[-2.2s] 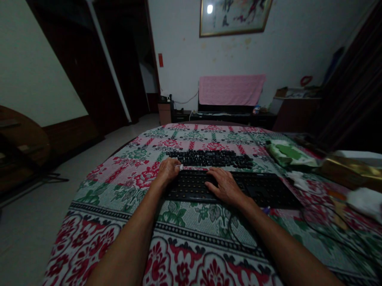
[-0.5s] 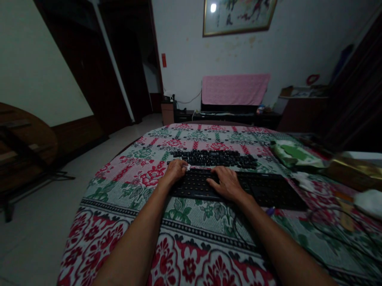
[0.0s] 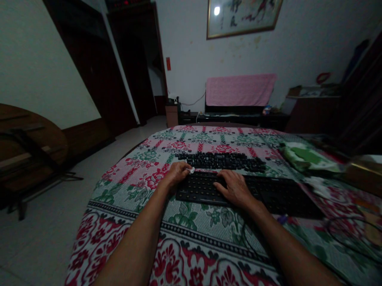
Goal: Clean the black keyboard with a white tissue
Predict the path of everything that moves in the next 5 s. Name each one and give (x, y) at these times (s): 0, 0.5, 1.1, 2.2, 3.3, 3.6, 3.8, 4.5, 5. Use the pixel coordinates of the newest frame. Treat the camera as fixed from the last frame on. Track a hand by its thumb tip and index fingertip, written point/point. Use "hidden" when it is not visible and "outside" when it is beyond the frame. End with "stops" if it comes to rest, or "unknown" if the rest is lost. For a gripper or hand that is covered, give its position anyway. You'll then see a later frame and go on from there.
crumpled white tissue: (192, 170) (187, 170) (186, 170) (186, 175) (183, 171) (179, 168) (183, 170) stops
left hand: (188, 171)/(191, 170) (181, 172)/(187, 169) (183, 171)/(186, 169) (183, 177)/(185, 175) (182, 172)/(185, 170) (179, 168)/(181, 166) (182, 172)/(184, 171) (184, 172)/(184, 171) unknown

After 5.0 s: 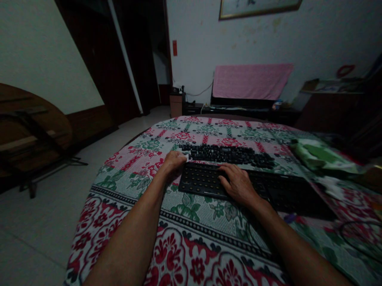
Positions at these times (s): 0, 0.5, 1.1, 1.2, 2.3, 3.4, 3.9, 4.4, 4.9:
crumpled white tissue: (188, 160) (187, 159) (194, 162) (194, 161) (195, 160) (198, 158) (199, 160) (201, 162) (205, 164)

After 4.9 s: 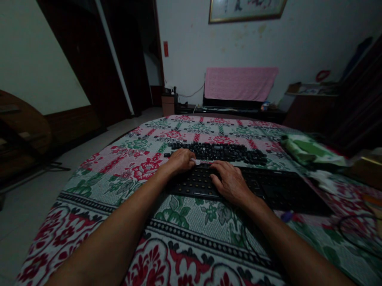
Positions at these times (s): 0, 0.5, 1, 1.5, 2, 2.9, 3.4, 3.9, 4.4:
crumpled white tissue: (196, 162) (198, 160) (199, 161) (203, 162) (205, 164) (204, 163) (195, 163) (204, 167) (198, 166)
left hand: (193, 163)/(194, 162) (196, 160)/(199, 160) (198, 161)/(197, 161) (200, 163)/(202, 161) (201, 164)/(203, 164) (199, 162)/(201, 161) (193, 163)/(195, 162) (203, 167)/(204, 166) (195, 167)/(197, 167)

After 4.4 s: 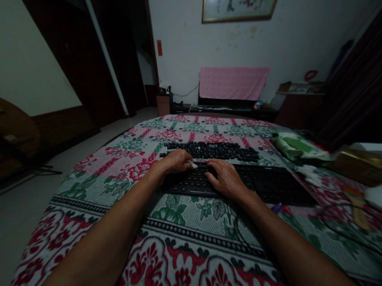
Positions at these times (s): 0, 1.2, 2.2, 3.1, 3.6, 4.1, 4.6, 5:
crumpled white tissue: (193, 165) (187, 165) (185, 166) (181, 157) (179, 151) (194, 162) (194, 165) (195, 165)
left hand: (190, 166)/(192, 166) (186, 166)/(186, 164) (185, 166)/(183, 166) (197, 165)/(197, 165) (180, 154)/(181, 155) (192, 163)/(193, 162) stops

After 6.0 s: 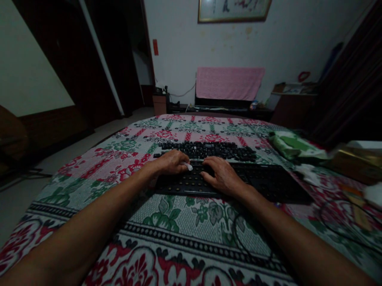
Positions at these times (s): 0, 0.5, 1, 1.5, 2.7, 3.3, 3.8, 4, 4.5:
crumpled white tissue: (189, 167) (186, 167) (188, 167) (186, 166) (180, 165) (174, 167) (177, 161) (184, 157) (197, 163)
left hand: (187, 168)/(188, 167) (185, 168)/(185, 167) (187, 168)/(189, 167) (184, 168)/(184, 167) (180, 167)/(180, 164) (172, 168)/(172, 168) (175, 163)/(175, 162) (187, 159)/(187, 159) (193, 158)/(196, 154)
right hand: (203, 173)/(202, 166) (204, 173)/(203, 165) (204, 173)/(203, 165) (204, 173)/(204, 165) (200, 175)/(200, 166) (200, 177)/(199, 166) (201, 176)/(199, 166) (199, 171)/(196, 164) (202, 161)/(199, 161)

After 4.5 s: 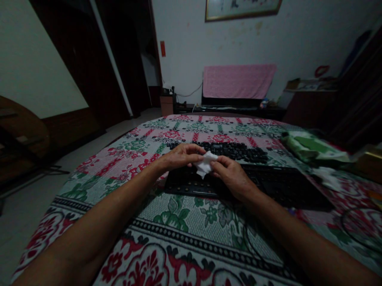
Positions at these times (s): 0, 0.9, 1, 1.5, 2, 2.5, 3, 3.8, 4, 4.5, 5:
crumpled white tissue: (205, 164) (214, 172) (213, 170) (174, 176) (181, 175) (185, 176) (181, 176) (174, 176) (174, 175) (177, 175) (183, 177)
left hand: (202, 159)/(205, 155) (178, 163)/(183, 163) stops
right hand: (211, 162)/(208, 161) (217, 168)/(212, 168) (214, 166)/(209, 166) (178, 173)/(175, 175) (188, 174)/(182, 174) (193, 174)/(187, 176) (189, 175)/(182, 176) (177, 180)/(177, 183) (178, 181)/(176, 182) (182, 177)/(175, 177) (187, 176)/(182, 176)

